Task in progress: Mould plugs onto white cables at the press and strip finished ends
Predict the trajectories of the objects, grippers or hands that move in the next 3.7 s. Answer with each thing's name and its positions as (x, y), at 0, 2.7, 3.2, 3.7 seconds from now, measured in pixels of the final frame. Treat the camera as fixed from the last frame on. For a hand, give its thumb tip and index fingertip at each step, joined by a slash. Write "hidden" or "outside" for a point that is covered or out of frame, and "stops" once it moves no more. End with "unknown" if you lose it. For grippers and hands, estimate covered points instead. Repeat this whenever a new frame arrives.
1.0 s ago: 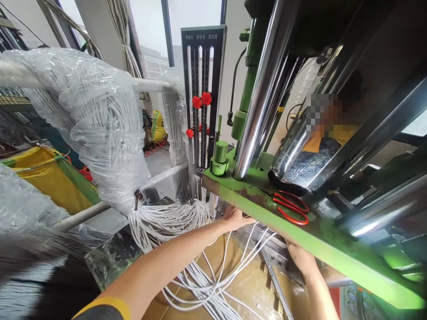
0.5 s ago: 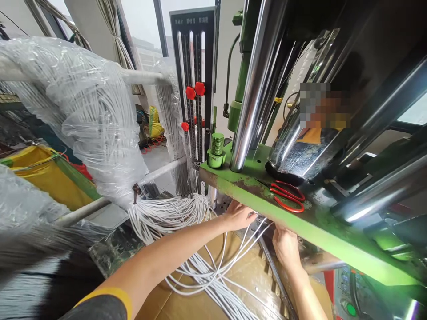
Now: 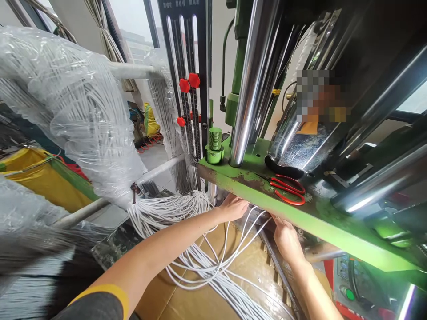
small bunch of white cables: (243, 235) (236, 245) stops

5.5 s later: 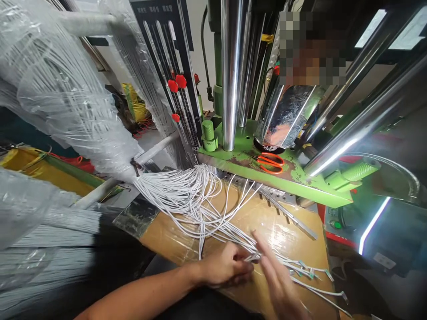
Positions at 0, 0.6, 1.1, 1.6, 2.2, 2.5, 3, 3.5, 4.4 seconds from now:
long metal jig bar with pegs: (290, 216) (280, 209) (264, 228) (264, 228) (265, 228) stops
small bunch of white cables: (234, 259) (231, 252) (242, 263) (243, 260) (243, 259) (243, 259) (243, 260) (243, 260) (236, 248)
left hand: (259, 271)/(250, 281) (255, 248)/(253, 248) (250, 264)/(264, 264) (256, 260)/(266, 262) (255, 259)/(266, 262) (254, 260)/(265, 262) (254, 259)/(265, 260) (253, 259)/(265, 260) (257, 239)/(260, 239)
right hand: (263, 258)/(256, 236) (299, 227)/(296, 226) (267, 254)/(269, 236) (267, 253)/(269, 235) (267, 254)/(268, 234) (267, 254)/(270, 236) (267, 252)/(270, 235) (267, 251)/(270, 237) (260, 251)/(270, 238)

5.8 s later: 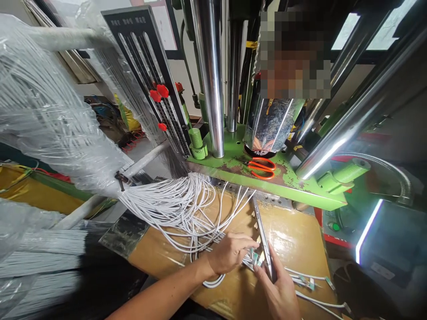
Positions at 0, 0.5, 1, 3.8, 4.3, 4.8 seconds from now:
long metal jig bar with pegs: (262, 238) (265, 238) (264, 237) (266, 229) stops
long metal jig bar with pegs: hidden hidden hidden (259, 185) (254, 183) (249, 182)
small bunch of white cables: (234, 209) (234, 209) (234, 209) (233, 196) (231, 192) (218, 187)
small bunch of white cables: (234, 260) (230, 253) (234, 255) (241, 239) stops
left hand: (247, 248)/(260, 249) (240, 225)/(243, 221) (250, 235)/(255, 232) (245, 192)/(245, 191) (242, 188)/(244, 192) (230, 178)/(236, 187)

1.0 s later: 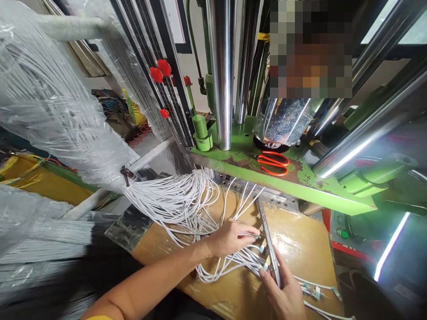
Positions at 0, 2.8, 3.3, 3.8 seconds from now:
long metal jig bar with pegs: hidden (266, 188) (260, 185) (255, 183)
small bunch of white cables: (242, 204) (238, 198) (236, 194) (223, 187)
small bunch of white cables: (237, 258) (244, 242) stops
left hand: (255, 239)/(260, 236) (250, 194)/(250, 193) (248, 190)/(250, 194) (236, 179)/(241, 188)

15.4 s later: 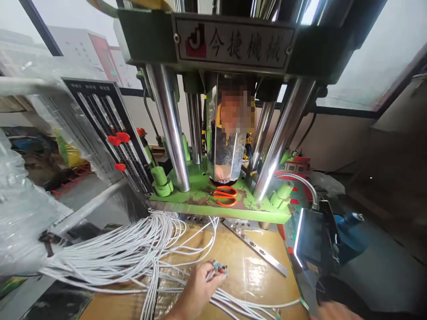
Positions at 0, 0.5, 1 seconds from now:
long metal jig bar with pegs: (256, 248) (247, 240) (230, 263)
small bunch of white cables: (209, 273) (209, 277) (212, 308)
left hand: (226, 272)/(225, 273) (227, 274)/(226, 276) outside/(237, 314)

